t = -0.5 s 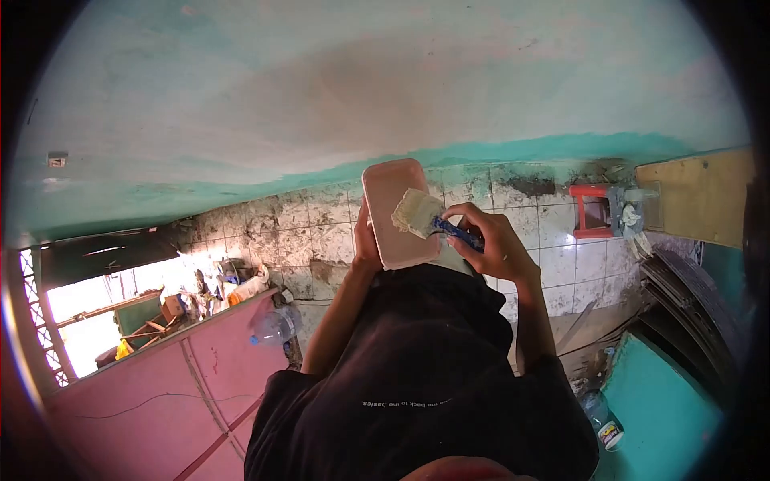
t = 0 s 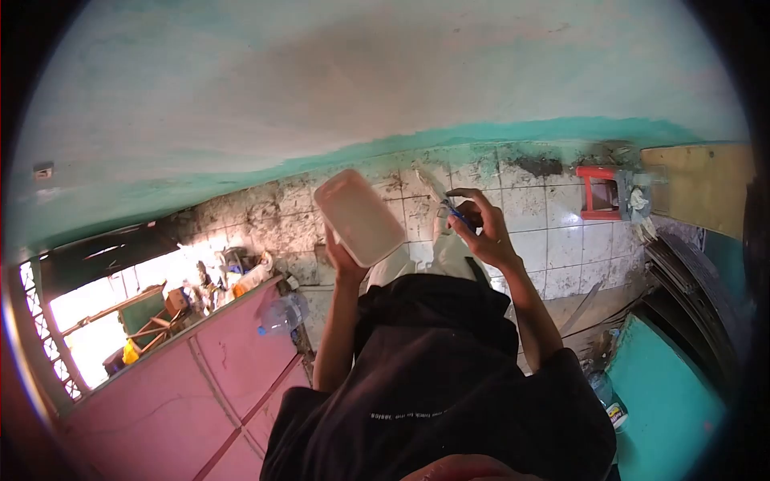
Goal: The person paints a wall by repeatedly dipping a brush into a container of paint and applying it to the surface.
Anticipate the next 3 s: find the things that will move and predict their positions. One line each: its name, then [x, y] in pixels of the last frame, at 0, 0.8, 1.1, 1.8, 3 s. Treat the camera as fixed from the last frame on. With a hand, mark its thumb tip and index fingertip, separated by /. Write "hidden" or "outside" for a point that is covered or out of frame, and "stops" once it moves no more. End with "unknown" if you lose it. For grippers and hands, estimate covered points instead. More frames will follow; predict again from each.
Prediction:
pink plastic paint container: [359, 218] [322, 257] [330, 257] [344, 257] [347, 257]
paintbrush with blue handle: [445, 201] [405, 179] [414, 150] [417, 143] [400, 105]
left hand: [327, 219]/[357, 202] [303, 257]/[318, 248] [312, 258]/[323, 249] [323, 257]/[335, 249] [326, 257]/[338, 249]
right hand: [451, 218]/[452, 195] [406, 186]/[405, 187] [414, 154]/[412, 156] [417, 147]/[414, 149] [396, 118]/[397, 131]

